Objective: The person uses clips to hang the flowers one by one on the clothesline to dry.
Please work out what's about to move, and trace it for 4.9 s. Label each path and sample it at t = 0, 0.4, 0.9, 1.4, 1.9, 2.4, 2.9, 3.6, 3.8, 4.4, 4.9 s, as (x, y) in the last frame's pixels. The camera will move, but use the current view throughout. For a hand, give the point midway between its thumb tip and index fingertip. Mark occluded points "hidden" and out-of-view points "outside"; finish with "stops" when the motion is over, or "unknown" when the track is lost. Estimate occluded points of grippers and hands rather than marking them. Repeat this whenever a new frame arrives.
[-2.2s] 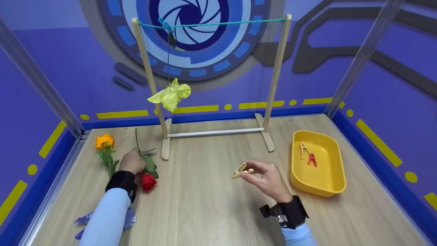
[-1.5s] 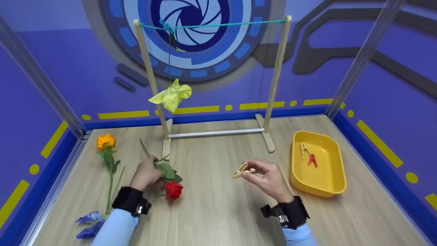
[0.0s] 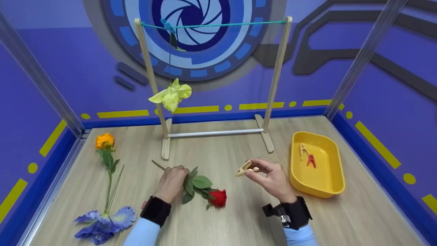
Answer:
red rose: (197, 185) (199, 185) (214, 179) (227, 185) (227, 185) (227, 185) (228, 185) (223, 187) (219, 186) (223, 184) (214, 173)
left hand: (186, 179) (185, 181) (203, 184) (218, 188) (219, 188) (211, 185) (199, 187) (198, 179) (196, 171) (202, 159) (207, 145)

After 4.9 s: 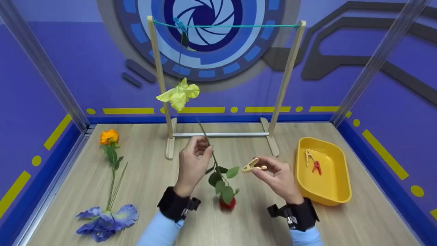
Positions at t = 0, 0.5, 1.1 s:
red rose: (220, 175) (207, 153) (201, 125)
cream clothespin: (251, 165) (250, 135) (244, 68)
left hand: (213, 146) (217, 125) (216, 88)
right hand: (255, 167) (253, 138) (246, 69)

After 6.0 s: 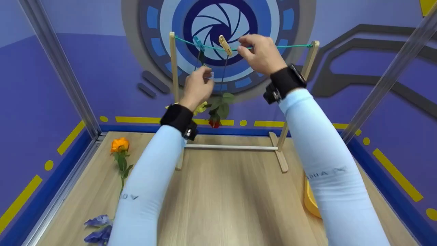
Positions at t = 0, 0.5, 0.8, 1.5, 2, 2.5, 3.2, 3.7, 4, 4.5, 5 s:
red clothespin: hidden hidden hidden hidden hidden (329, 185) (329, 186) (327, 182) (326, 180) (324, 177) (301, 168)
left hand: (214, 78) (197, 101) (191, 129) (202, 172) (215, 179) (227, 186) (245, 193) (250, 198) (251, 199) (248, 198) (246, 194)
right hand: (240, 49) (285, 100) (306, 133) (315, 175) (323, 179) (335, 186) (333, 186) (330, 191) (331, 191) (330, 187) (306, 175)

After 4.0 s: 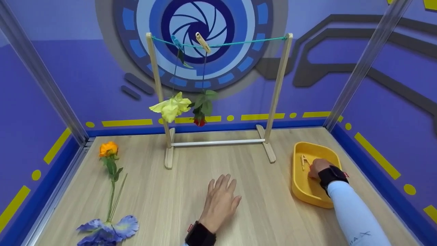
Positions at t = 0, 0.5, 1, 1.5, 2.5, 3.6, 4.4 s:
red clothespin: (311, 166) (309, 163) (286, 156) (255, 171) (235, 182) (237, 180) (240, 178)
left hand: (240, 190) (237, 189) (235, 185) (231, 182) (236, 186) (236, 185) (225, 184)
right hand: (315, 176) (314, 172) (290, 162) (261, 175) (240, 184) (239, 182) (242, 180)

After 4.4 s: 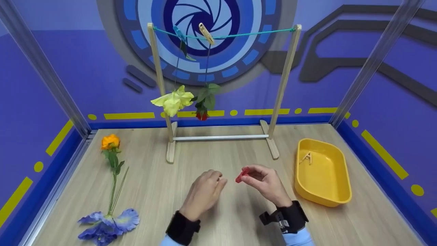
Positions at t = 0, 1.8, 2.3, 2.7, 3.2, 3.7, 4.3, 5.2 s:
red clothespin: (242, 175) (249, 172) (250, 172) (250, 172) (251, 172) (251, 171) (253, 170) (256, 169)
blue iris flower: (110, 218) (110, 218) (122, 215) (132, 212) (145, 209) (186, 194) (220, 195) (246, 186)
left hand: (226, 181) (129, 182) unknown
right hand: (244, 176) (251, 174) (252, 173) (252, 174) (252, 173) (254, 173) (255, 172) (258, 172)

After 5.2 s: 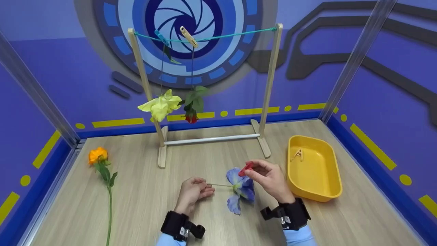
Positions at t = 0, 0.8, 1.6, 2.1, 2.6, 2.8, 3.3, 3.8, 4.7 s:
red clothespin: (246, 169) (245, 170) (242, 172) (242, 171) (243, 170) (246, 167) (253, 144) (256, 106) (226, 35)
blue iris flower: (235, 187) (234, 188) (233, 188) (233, 185) (229, 182) (227, 180) (220, 166) (223, 140) (218, 111)
left hand: (208, 185) (211, 190) (214, 187) (214, 183) (213, 172) (216, 164) (224, 142) (229, 119) (221, 87)
right hand: (248, 172) (247, 171) (244, 172) (244, 173) (246, 171) (248, 169) (254, 146) (256, 107) (227, 40)

